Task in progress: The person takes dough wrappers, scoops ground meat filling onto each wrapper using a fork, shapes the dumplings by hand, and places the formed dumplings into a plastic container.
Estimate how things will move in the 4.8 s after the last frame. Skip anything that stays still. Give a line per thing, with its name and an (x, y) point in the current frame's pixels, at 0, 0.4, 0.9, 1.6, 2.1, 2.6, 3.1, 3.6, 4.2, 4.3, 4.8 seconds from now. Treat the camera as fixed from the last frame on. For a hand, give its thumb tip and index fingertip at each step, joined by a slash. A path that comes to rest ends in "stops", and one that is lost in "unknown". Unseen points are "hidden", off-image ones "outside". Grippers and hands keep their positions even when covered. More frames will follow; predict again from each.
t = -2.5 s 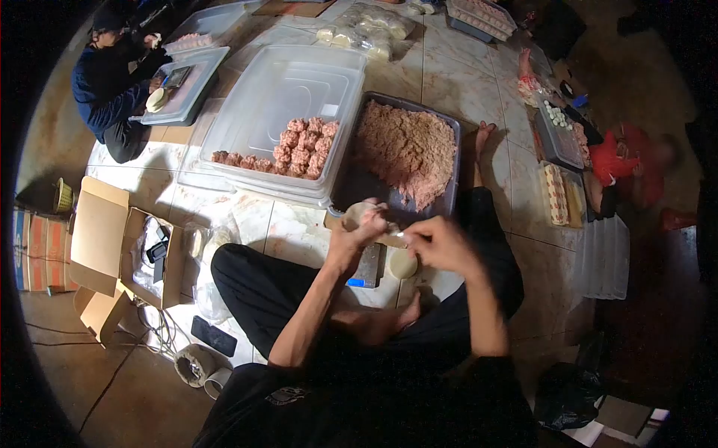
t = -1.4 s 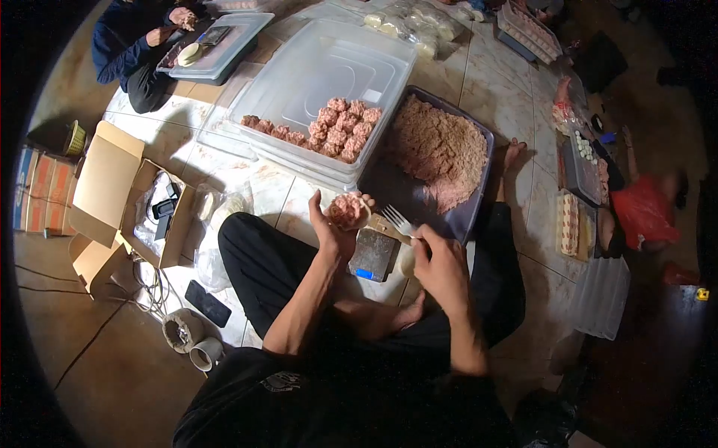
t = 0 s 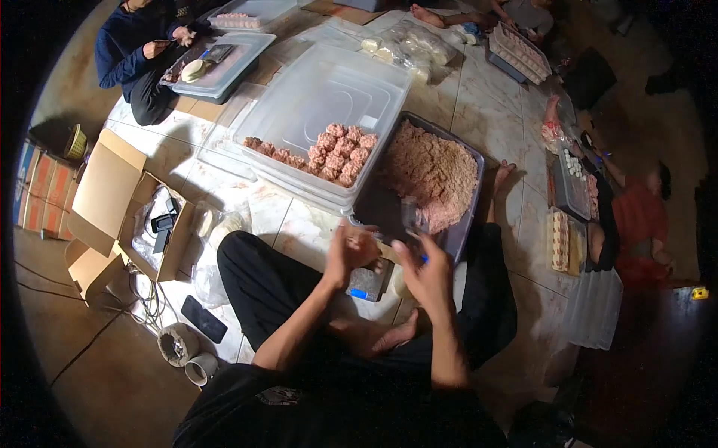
metal fork with blue handle: (414, 224) (419, 215) (409, 276) (426, 275) (405, 284) (428, 265) (394, 269) (452, 223) (440, 252) (398, 267) (395, 269)
dough wrapper with meat filling: (360, 242) (377, 242) (373, 252) (372, 259) (376, 257) (359, 245) (380, 254) (352, 244) (378, 256) stops
left hand: (338, 221)/(375, 231) (388, 239)/(385, 241) (400, 262)/(388, 246) (393, 276)/(384, 256) (401, 275)/(381, 258) (392, 250)/(374, 240) (383, 254)/(373, 246) (383, 254)/(371, 239) (399, 265)/(389, 254) (396, 266)/(389, 257) (393, 273)/(383, 267)
right hand: (401, 242)/(411, 238) (428, 230)/(428, 221) (413, 274)/(412, 265) (421, 282)/(420, 276) (406, 291)/(404, 285) (439, 279)/(440, 278) (405, 277)/(412, 283) (460, 221)/(462, 214) (442, 265)/(447, 267) (403, 271)/(410, 271) (406, 277)/(414, 277)

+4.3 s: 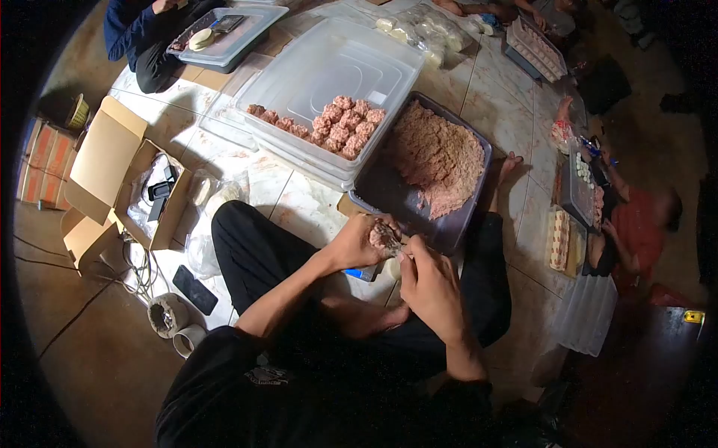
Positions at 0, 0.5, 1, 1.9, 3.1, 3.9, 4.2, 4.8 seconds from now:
metal fork with blue handle: (397, 245) (394, 247) (402, 257) (408, 261) (433, 206) (446, 214) (411, 240) (423, 196)
dough wrapper with meat filling: (381, 235) (377, 234) (346, 246) (358, 250) stops
dough wrapper with meat filling: hidden hidden hidden (397, 268) (364, 247) (355, 224) (390, 221) (346, 220)
left hand: (394, 246)/(387, 235) (391, 252)/(381, 246) (371, 256)/(354, 254) (396, 243)/(413, 264) (361, 234)/(372, 236) (354, 210)/(364, 209) (406, 226)/(405, 224) (326, 200)/(354, 203)
right hand: (402, 250)/(410, 251) (404, 257)/(413, 257) (393, 273)/(404, 271) (398, 275)/(402, 272) (441, 212)/(441, 215) (454, 228)/(455, 221) (420, 248)/(423, 247) (431, 209)/(432, 204)

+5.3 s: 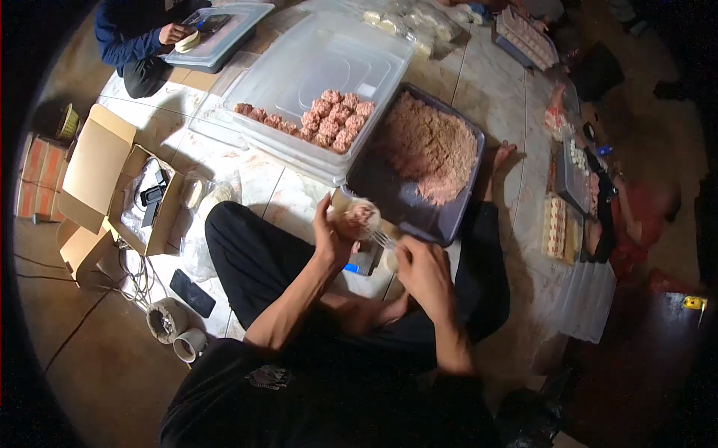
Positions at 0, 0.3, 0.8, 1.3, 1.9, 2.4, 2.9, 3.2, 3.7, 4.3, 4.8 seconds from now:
metal fork with blue handle: (385, 241) (416, 225) (462, 242) (428, 198) (400, 247) (387, 252) (393, 258) (421, 248) (415, 262) (421, 273) (404, 236)
dough wrapper with meat filling: (359, 217) (384, 231) (412, 239) (350, 225) (360, 236) (367, 243) (369, 236) (365, 241) (363, 234) (368, 223) (373, 226)
left hand: (328, 196)/(361, 196) (366, 212)/(391, 214) (414, 262)/(413, 242) (367, 230)/(361, 224) (378, 255)/(380, 229) (376, 257)/(376, 242) (371, 246)/(369, 215) (379, 255)/(375, 229) (392, 259)/(383, 227) (403, 243)/(374, 229) (373, 237)/(374, 218)
right hand: (397, 252)/(403, 248) (398, 237)/(406, 246) (438, 239)/(442, 247) (428, 209)/(431, 208) (413, 257)/(416, 250) (405, 263)/(409, 259) (396, 260)/(392, 256) (419, 259)/(417, 256) (411, 270)/(408, 264) (417, 268)/(416, 259) (421, 254)/(422, 253)

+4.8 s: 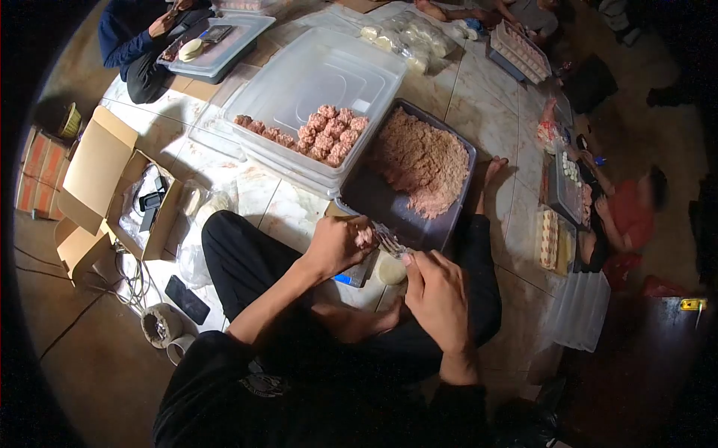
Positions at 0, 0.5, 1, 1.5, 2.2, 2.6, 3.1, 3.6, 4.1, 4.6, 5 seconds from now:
metal fork with blue handle: (394, 245) (390, 263) (383, 257) (381, 254) (377, 250) (414, 240) (397, 208) (402, 213) stops
dough wrapper with meat filling: (344, 256) (344, 256) (344, 256) (344, 256) (344, 256) (344, 256) (344, 256) (381, 154) (280, 122) (292, 127) (292, 127)
dough wrapper with meat filling: (365, 236) (359, 242) (371, 245) (316, 227) (365, 238) (350, 238) (299, 250) (348, 253) (345, 257) (339, 215) (331, 151)
left hand: (365, 247)/(366, 229) (380, 255)/(369, 246) (371, 255)/(371, 240) (348, 232)/(334, 233) (374, 249)/(367, 242) (377, 259)/(370, 240) (330, 245)/(309, 254) (354, 266)/(354, 252) (329, 236)/(322, 230) (305, 223)/(306, 230) (315, 226)/(316, 232)
right hand: (410, 262)/(411, 261) (402, 263)/(406, 266) (402, 271)/(403, 271) (424, 235)/(428, 234) (396, 263)/(400, 265) (426, 254)/(426, 257) (393, 215)/(394, 211) (373, 156)/(373, 128) (257, 116)/(295, 123) (336, 277)/(338, 254) (321, 164)/(311, 136)

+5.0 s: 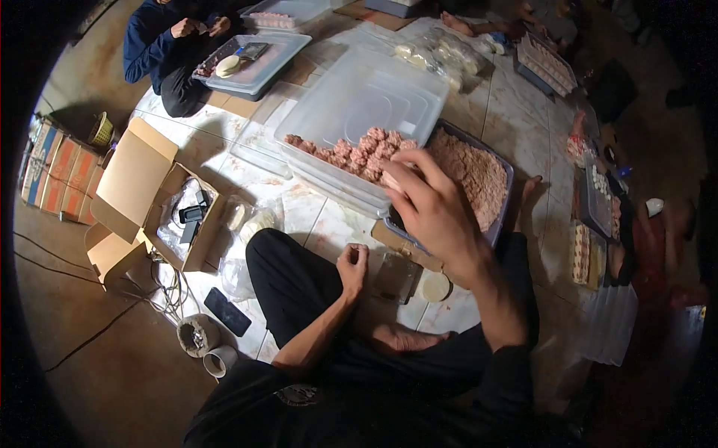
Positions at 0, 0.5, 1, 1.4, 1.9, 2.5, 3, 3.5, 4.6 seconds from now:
metal fork with blue handle: (452, 231) (455, 228) (457, 226) hidden hidden hidden (430, 265) (402, 266) (456, 234)
dough wrapper with meat filling: (395, 177) (319, 141) (327, 142) stops
dough wrapper with meat filling: hidden hidden hidden (440, 285) (381, 269) (373, 256) (406, 234) (392, 251) (410, 265)
left hand: (363, 245)/(364, 251) (362, 244)/(364, 251) (434, 299)/(438, 290) (449, 285)/(448, 283) (370, 254)/(378, 257) (359, 237)/(380, 236) (420, 231)/(420, 233) (349, 227)/(393, 241) (372, 227)/(406, 250)
right hand: (388, 190)/(380, 163) (307, 141)/(327, 140) (452, 243)/(460, 238) (462, 220)/(461, 219) (454, 219)/(452, 215) (443, 211)/(444, 213) (438, 270)/(435, 260) (414, 283)/(411, 277) (435, 255)/(434, 260)

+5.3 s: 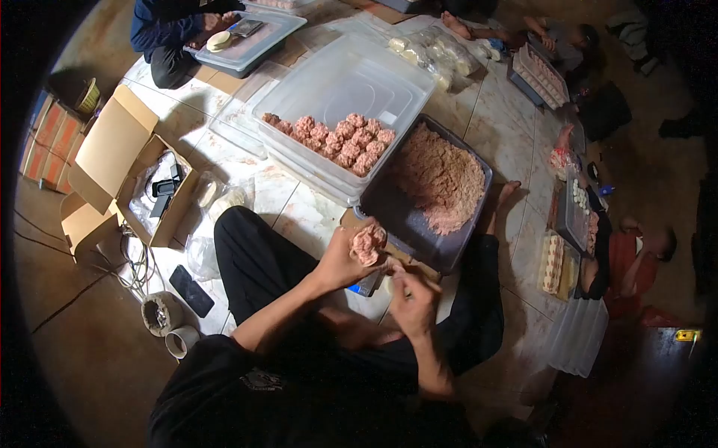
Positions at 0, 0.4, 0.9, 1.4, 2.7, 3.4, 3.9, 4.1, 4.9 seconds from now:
metal fork with blue handle: (395, 273) (405, 272) (397, 290) (387, 266) (385, 267) (393, 265) (409, 262) (386, 268) (399, 270)
dough wrapper with meat filling: (368, 244) (367, 239) (368, 243) (369, 242) (377, 250) (376, 250) (375, 242) (378, 257) (357, 261)
left hand: (381, 253)/(374, 236) (389, 266)/(373, 244) (399, 271)/(381, 248) (377, 253)/(376, 242) (374, 257)/(368, 252) (375, 263)/(375, 245) (384, 258)/(371, 247) (399, 272)/(390, 257) (371, 282)/(369, 247)
right hand: (399, 276)/(395, 266) (416, 277)/(413, 267) (394, 285)/(393, 277) (402, 273)/(407, 277) (405, 277)/(410, 277) (416, 280)/(419, 278) (425, 277)/(429, 279) (401, 281)/(407, 281) (401, 288)/(400, 287)

